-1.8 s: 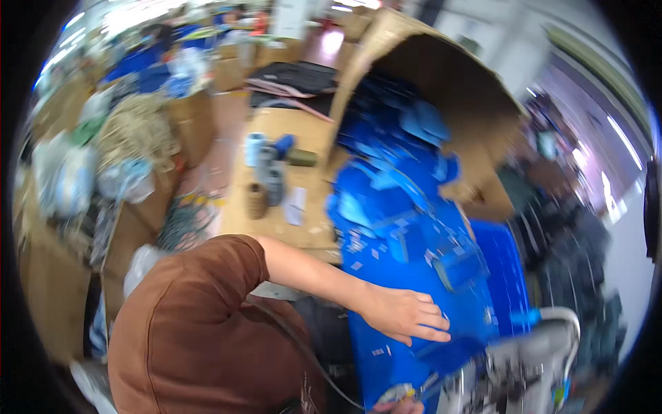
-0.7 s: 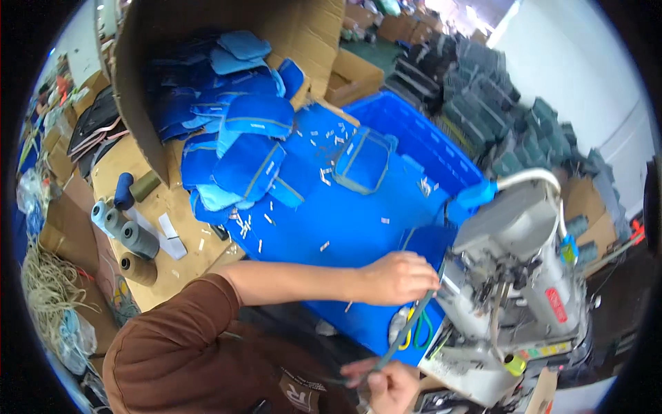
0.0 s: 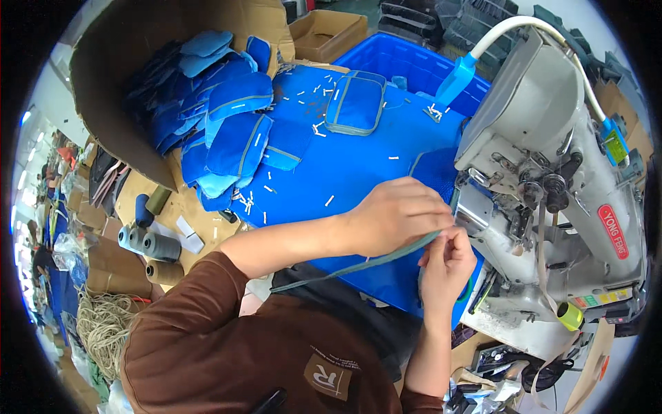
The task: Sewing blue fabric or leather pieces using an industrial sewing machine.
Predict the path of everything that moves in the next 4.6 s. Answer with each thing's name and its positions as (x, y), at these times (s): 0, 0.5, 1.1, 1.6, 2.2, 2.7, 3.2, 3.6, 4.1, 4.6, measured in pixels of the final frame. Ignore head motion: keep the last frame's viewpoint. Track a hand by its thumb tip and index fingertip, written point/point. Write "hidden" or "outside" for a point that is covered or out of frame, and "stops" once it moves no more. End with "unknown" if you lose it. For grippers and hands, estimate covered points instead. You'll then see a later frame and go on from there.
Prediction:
long grey binding strip: (362, 266) (364, 266) (360, 257) (358, 264) (366, 259) (365, 265) (368, 265) (366, 263) (367, 256) (364, 252)
left hand: (433, 234)/(449, 220) (431, 231)/(452, 217) (431, 216)/(443, 207) (430, 221)/(445, 213) (432, 223)/(447, 212) (429, 227)/(445, 218) (426, 226)/(445, 211) (430, 224)/(449, 215) (429, 217)/(447, 205) (427, 213)/(445, 203)
right hand: (435, 229)/(433, 240) (438, 223)/(437, 226) (421, 217)/(419, 224) (427, 218)/(426, 227) (446, 213)/(439, 216) (443, 219)/(436, 229) (444, 219)/(438, 228) (446, 213)/(439, 216) (434, 214)/(430, 220) (420, 215)/(423, 221)

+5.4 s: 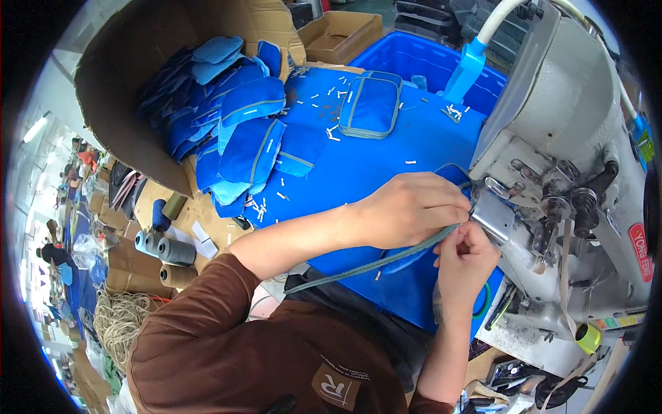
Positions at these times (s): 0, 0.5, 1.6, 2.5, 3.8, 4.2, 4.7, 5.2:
blue mesh fabric panel: (405, 259) (426, 263) (439, 269) (460, 179) stops
long grey binding strip: (374, 265) (376, 267) (373, 279) (375, 279) (374, 276) (376, 267) stops
left hand: (444, 223)/(463, 216) (446, 224)/(463, 213) (443, 240)/(463, 227) (445, 244)/(464, 232) (442, 232)/(462, 225) (442, 225)/(460, 212) (442, 230)/(459, 220) (441, 229)/(458, 219)
right hand: (449, 223)/(444, 234) (460, 222)/(454, 228) (461, 229)/(460, 213) (461, 232)/(457, 215) (455, 224)/(449, 231) (443, 222)/(441, 233) (440, 229)/(436, 235) (441, 228)/(438, 229)

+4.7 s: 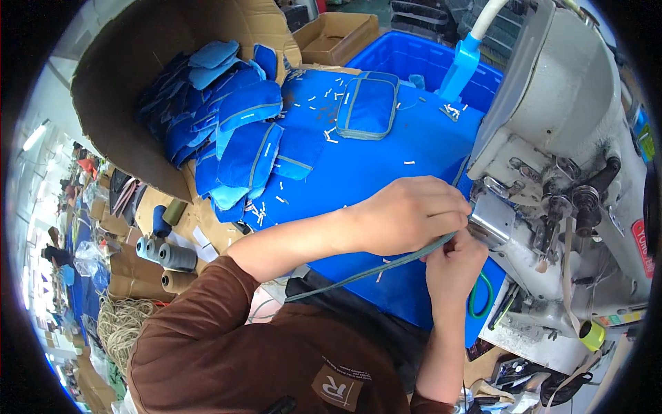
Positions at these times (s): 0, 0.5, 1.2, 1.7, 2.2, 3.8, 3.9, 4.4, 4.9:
blue mesh fabric panel: (458, 180) (458, 179) (439, 173) (449, 177) (454, 181) (447, 173) (446, 174) stops
right hand: (440, 229)/(437, 235) (442, 228)/(439, 229) (449, 231)/(443, 239) (460, 223)/(449, 230) (462, 224)/(454, 239) (435, 223)/(438, 237) (431, 225)/(435, 238) (438, 235)/(439, 233) (445, 231)/(444, 243)

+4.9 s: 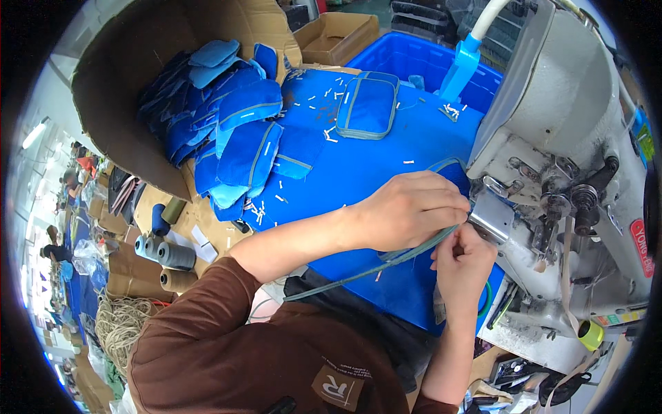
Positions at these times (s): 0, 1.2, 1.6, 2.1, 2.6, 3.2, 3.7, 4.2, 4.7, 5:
blue mesh fabric panel: (443, 176) (429, 262) (434, 249) (435, 236) (438, 228) (445, 219) stops
long grey binding strip: (372, 270) (372, 280) (374, 276) (372, 280) (371, 279) (325, 283) (379, 274) (434, 251) (429, 248) (383, 263)
scissors with green and yellow handles: (478, 300) (478, 300) (478, 300) (478, 300) (478, 300) (478, 300) (469, 299) (492, 296) (481, 284) (481, 285)
left hand: (441, 224)/(461, 216) (447, 239)/(463, 227) (447, 233)/(467, 222) (445, 238)/(463, 227) (446, 239)/(465, 222) (454, 233)/(452, 221) (462, 231)/(456, 242) (460, 233)/(458, 244) stops
right hand: (444, 231)/(443, 243) (464, 224)/(456, 236) (466, 228)/(457, 240) (455, 235)/(450, 254) (456, 233)/(452, 249) (468, 266)/(474, 250) (475, 314)/(487, 289) (496, 318)/(503, 309) (468, 323)/(498, 292) (472, 321)/(495, 291)

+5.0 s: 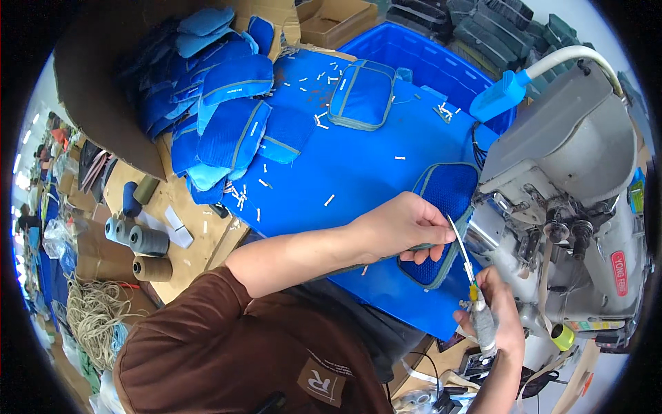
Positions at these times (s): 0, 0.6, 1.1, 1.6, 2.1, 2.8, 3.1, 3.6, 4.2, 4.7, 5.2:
long grey binding strip: (378, 260) (335, 267) (344, 276) (343, 277) (342, 273) (338, 266) (274, 283) (262, 283) (286, 269) stops
scissors with green and yellow handles: (473, 288) (472, 313) (439, 315) (439, 311) (441, 302) (452, 290) (472, 313) (488, 301) (501, 286) (507, 282) (504, 272)
left hand: (452, 237)/(447, 247) (453, 231)/(443, 230) (465, 223)/(457, 240) (466, 222)/(456, 241) (461, 228)/(453, 241) (459, 235)/(448, 241) (467, 242)/(457, 224) (459, 233)/(452, 223) (460, 212)/(458, 209) (461, 233)/(460, 213) (461, 238)/(462, 211)
right hand: (456, 318)/(479, 291) (462, 334)/(454, 319) (456, 333)/(412, 327) (460, 322)/(413, 322) (471, 310)/(411, 319) (483, 299)/(426, 302) (485, 327)/(453, 322) (488, 313)/(490, 315) (500, 309)/(505, 297) (502, 307)/(516, 295) (493, 306)/(522, 284)

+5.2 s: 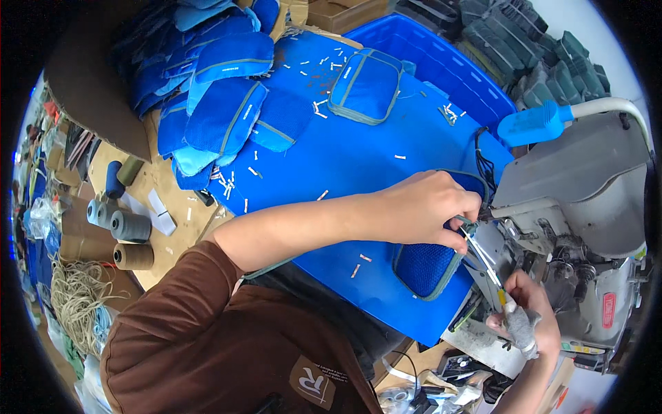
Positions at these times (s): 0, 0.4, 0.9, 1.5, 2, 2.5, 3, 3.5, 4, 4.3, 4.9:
long grey binding strip: (269, 269) (262, 271) (441, 227) (302, 261) (303, 268) (282, 284) (450, 218) (445, 210) (449, 213) (283, 282) (452, 225)
scissors with green and yellow handles: (500, 292) (492, 329) (432, 322) stops
left hand: (459, 251)/(463, 223) (449, 248)/(453, 215) (456, 244)/(447, 242) (456, 238)/(475, 230) (460, 240)/(464, 235) (463, 235)/(468, 231) (459, 233)/(468, 221) (459, 235)/(459, 215) (457, 234)/(458, 217) (455, 233)/(441, 234) (455, 237)/(447, 232)
right hand: (483, 321)/(512, 300) (460, 350)/(486, 332) (448, 281)/(467, 264) (451, 268)/(458, 265) (452, 261)/(454, 253) (462, 250)/(454, 248) (464, 244)/(455, 250) (461, 241)/(449, 246) (461, 241)/(448, 245) stops

